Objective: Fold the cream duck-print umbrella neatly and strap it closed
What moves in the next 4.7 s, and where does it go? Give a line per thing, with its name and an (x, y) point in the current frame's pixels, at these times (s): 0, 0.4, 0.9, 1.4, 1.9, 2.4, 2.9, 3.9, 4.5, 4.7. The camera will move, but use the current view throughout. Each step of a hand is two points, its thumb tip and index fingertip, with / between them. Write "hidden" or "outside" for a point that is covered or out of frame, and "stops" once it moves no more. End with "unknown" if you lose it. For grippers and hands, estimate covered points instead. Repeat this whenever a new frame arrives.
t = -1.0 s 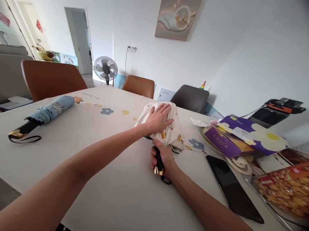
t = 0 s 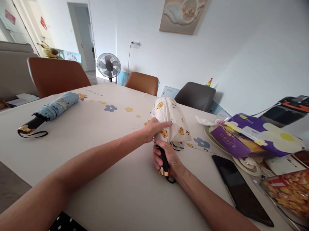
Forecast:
cream duck-print umbrella: (167, 128) (166, 127) (163, 130) (155, 132) (163, 130) (165, 130) (167, 130) (170, 137) (161, 130) (161, 130)
right hand: (156, 140)/(159, 153) (153, 142)/(153, 150) (153, 143)/(152, 150) (148, 151)/(153, 159) (155, 142)/(157, 152) (152, 143)/(149, 151) (152, 143)/(154, 151) (154, 143)/(156, 147) (162, 134)/(157, 150) (160, 134)/(158, 149)

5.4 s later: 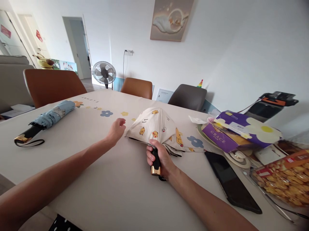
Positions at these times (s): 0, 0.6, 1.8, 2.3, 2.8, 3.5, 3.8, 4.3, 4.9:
cream duck-print umbrella: (155, 132) (153, 131) (156, 129) (155, 130) (157, 130) (160, 135) (159, 135) (163, 135) (157, 128)
left hand: (128, 128)/(129, 122) (154, 123)/(150, 109) (149, 109)/(155, 115) (155, 130)/(157, 133) (149, 134)/(147, 132) (174, 146)/(174, 143) (173, 139)/(174, 141) (155, 125)/(157, 122) (143, 121)/(142, 122)
right hand: (150, 139)/(152, 149) (142, 144)/(145, 155) (141, 150)/(137, 150) (143, 149)/(144, 158) (144, 147)/(145, 155) (152, 139)/(149, 145) (152, 141)/(151, 148) (148, 142)/(150, 145) (155, 134)/(152, 144)

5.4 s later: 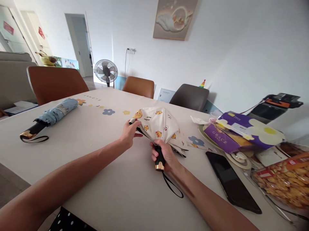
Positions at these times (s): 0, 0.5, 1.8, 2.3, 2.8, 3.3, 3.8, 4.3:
left hand: (141, 123)/(140, 122) (139, 125)/(139, 124) (163, 117)/(153, 110) (160, 118)/(159, 115) (162, 115)/(161, 112) (152, 118)/(146, 113) (169, 142)/(171, 141) (173, 131)/(173, 135)
right hand: (154, 140)/(155, 144) (157, 135)/(160, 140) (150, 144)/(153, 149) (148, 146)/(150, 152) (146, 146)/(143, 150) (150, 139)/(152, 143) (153, 139)/(150, 145) (151, 143)/(150, 145)

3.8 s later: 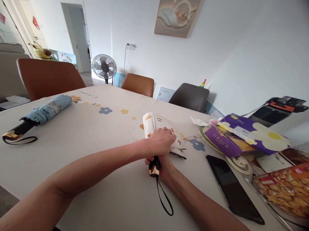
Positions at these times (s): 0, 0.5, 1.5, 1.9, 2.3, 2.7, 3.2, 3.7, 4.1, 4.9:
cream duck-print umbrella: (155, 138) (156, 138) (153, 133) (153, 131) (156, 130) stops
left hand: (169, 146)/(171, 144) (174, 134)/(173, 138) (135, 126)/(136, 126) (135, 123)/(135, 124) (133, 122)/(135, 125) (129, 123)/(129, 124) (123, 121)/(127, 114) (126, 134)/(136, 134) (127, 129)/(132, 129) (131, 126)/(134, 125)

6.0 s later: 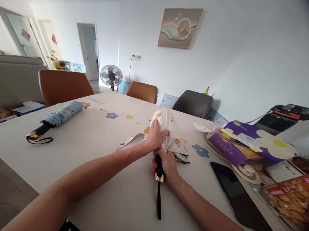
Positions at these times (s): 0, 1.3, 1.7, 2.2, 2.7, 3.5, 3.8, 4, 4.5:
cream duck-print umbrella: (164, 137) (158, 135) (163, 131) (155, 137) (166, 130) (158, 144) stops
left hand: (167, 130)/(160, 121) (153, 107)/(156, 115) (157, 122)/(157, 128) unknown
right hand: (155, 147)/(155, 157) (150, 151)/(156, 161) (154, 148)/(160, 159) (145, 156)/(149, 165) (152, 146)/(156, 153) (148, 150)/(148, 152) (150, 150)/(148, 153) (149, 153)/(149, 155) (148, 151)/(146, 152)

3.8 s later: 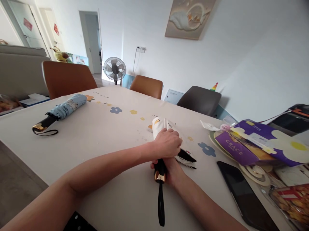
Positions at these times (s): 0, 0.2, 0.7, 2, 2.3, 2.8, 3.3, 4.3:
cream duck-print umbrella: (164, 141) (164, 141) (164, 142) (162, 139) (159, 138) (157, 137) (160, 137) (164, 139)
left hand: (177, 146)/(177, 148) (179, 143)/(178, 146) (180, 140)/(182, 141) (130, 130)/(140, 130) (129, 132)/(138, 133) (134, 130)/(137, 131) (137, 133)/(138, 134) (166, 134)/(159, 124)
right hand: (156, 147)/(154, 149) (156, 149)/(155, 152) (154, 148)/(152, 149) (153, 146)/(154, 152) (160, 140)/(157, 153) (155, 146)/(155, 159) (157, 145)/(155, 158) (159, 145)/(157, 158)

